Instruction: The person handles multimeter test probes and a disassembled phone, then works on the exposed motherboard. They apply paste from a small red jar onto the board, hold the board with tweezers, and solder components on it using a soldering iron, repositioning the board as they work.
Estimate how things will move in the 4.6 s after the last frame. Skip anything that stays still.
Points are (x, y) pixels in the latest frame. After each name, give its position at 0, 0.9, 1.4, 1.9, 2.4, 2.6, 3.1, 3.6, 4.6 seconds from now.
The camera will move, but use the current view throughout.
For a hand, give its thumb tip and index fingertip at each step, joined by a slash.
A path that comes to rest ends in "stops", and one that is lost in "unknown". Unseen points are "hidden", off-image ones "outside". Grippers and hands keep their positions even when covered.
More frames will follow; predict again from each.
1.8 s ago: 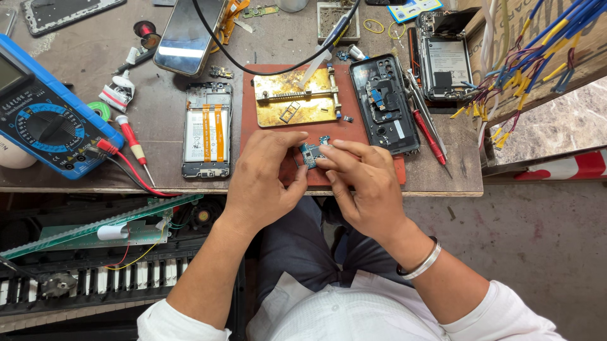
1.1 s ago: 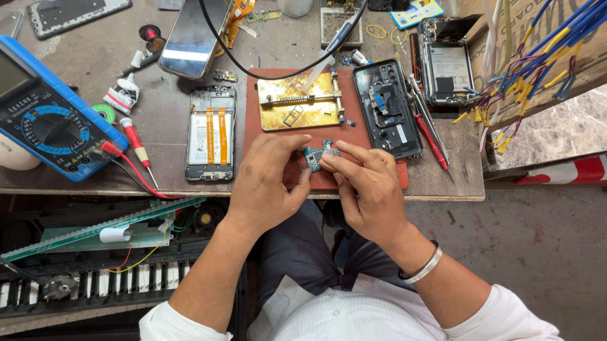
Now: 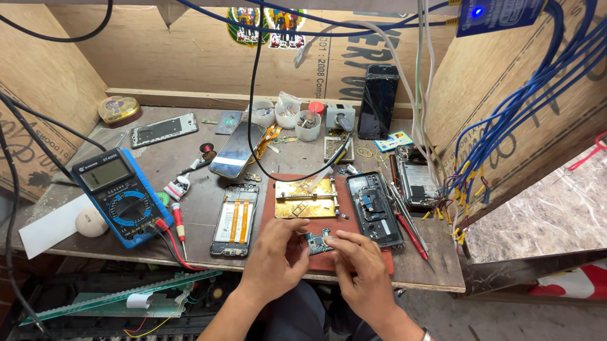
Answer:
small paste jar with yellow label: (316, 114) (336, 108) (347, 103) (366, 95) (281, 223) (268, 225) (282, 243) (282, 247) (280, 255)
red jar lid: (316, 107) (337, 102) (339, 97) (356, 88) (270, 205) (258, 208) (282, 234) (292, 243) (288, 251)
left hand: (305, 248)/(305, 222) (340, 96)/(332, 89) (342, 93)/(339, 79) (360, 84)/(341, 62) (247, 217)/(262, 191) (237, 216)/(253, 193) (287, 247)/(269, 215) (289, 258)/(278, 228) (287, 276)/(275, 240)
right hand: (336, 256)/(329, 240) (349, 260)/(349, 241) (343, 258)/(346, 241) (354, 264)/(363, 239) (343, 275)/(356, 248) (339, 276)/(352, 249) (332, 271)/(346, 242) (279, 258)/(291, 225) (282, 261)/(292, 232)

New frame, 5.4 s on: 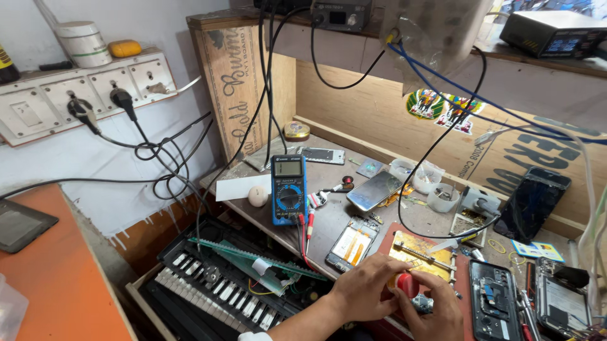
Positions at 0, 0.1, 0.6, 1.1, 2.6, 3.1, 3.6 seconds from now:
left hand: (399, 298)/(408, 264) (400, 298)/(409, 264) (407, 302)/(414, 265) (399, 306)/(404, 268) (144, 91)/(110, 71) unknown

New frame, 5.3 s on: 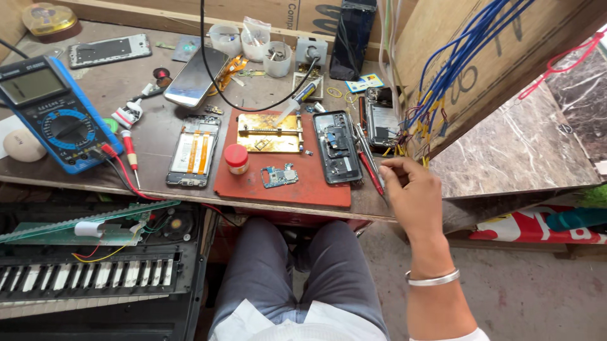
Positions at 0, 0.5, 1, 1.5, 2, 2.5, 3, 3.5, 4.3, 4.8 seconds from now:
metal tweezers: (367, 152) (367, 152) (287, 160) (158, 173) outside outside outside hidden outside (341, 212)
right hand: (379, 168)/(382, 164) (374, 174)/(378, 160) (349, 179)/(361, 162) (297, 158)/(304, 148) outside outside outside outside (39, 256)/(34, 238) (346, 202)/(345, 191)

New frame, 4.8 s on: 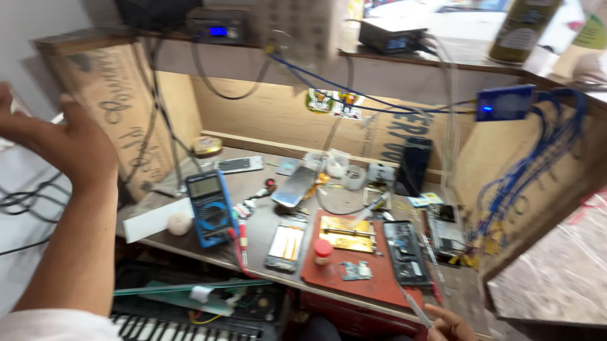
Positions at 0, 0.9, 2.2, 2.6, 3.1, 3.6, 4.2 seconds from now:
metal tweezers: (417, 309) (449, 262) (441, 271) stops
right hand: (421, 301)/(418, 291) (462, 283)/(454, 274) (326, 260)/(325, 240) (323, 261)/(324, 243) (328, 261)/(321, 237) (325, 259)/(326, 231) (334, 260)/(329, 233)

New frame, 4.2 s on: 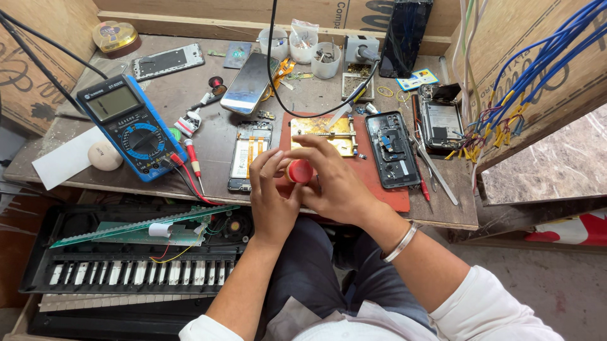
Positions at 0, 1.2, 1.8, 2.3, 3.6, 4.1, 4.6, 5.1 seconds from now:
red jar lid: (301, 170) (384, 183) stops
metal tweezers: (437, 175) (437, 175) (435, 166) (445, 177) (325, 192) (325, 193) (327, 189) (332, 187)
left hand: (302, 178)/(281, 153) (308, 177)/(296, 157) (308, 179)/(291, 176) (294, 184)/(291, 183) stops
right hand: (304, 187)/(293, 155) (375, 195)/(392, 180) (432, 179)/(445, 169) (443, 179)/(451, 180) (332, 204)/(325, 196) (333, 209)/(326, 201) (334, 201)/(329, 193) (345, 200)/(342, 195)

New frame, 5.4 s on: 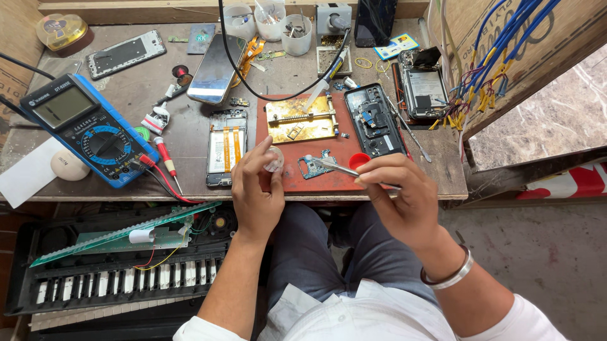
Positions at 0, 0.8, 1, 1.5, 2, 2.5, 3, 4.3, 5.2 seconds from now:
small paste jar with yellow label: (273, 159) (276, 159) (276, 159) (275, 157) (283, 162) (274, 164) (275, 167) (200, 135) (200, 135)
red jar lid: (359, 162) (359, 162) (359, 162) (358, 167) (294, 151) (279, 161) (282, 160) (192, 123) (192, 123)
metal tweezers: (349, 171) (390, 161) (424, 129) (375, 161) (300, 159) (290, 164) (285, 162) (457, 178) (442, 167)
soldering iron: (340, 23) (340, 23) (340, 23) (340, 23) (340, 23) (340, 23) (340, 23) (340, 23) (310, 34)
left hand: (278, 170)/(269, 157) (282, 169)/(274, 139) (283, 169)/(275, 139) (284, 167)/(275, 147) (283, 172)/(279, 149) (283, 171)/(248, 151) (281, 176)/(252, 154) (360, 130)/(355, 116) (342, 65)/(340, 41)
right hand: (364, 180)/(365, 175) (401, 162)/(405, 152) (434, 138)/(426, 132) (358, 182)/(366, 156) (291, 170)/(293, 143) (279, 177)/(276, 150) (272, 172)/(301, 163) (432, 164)/(440, 151) (426, 159)/(429, 147)

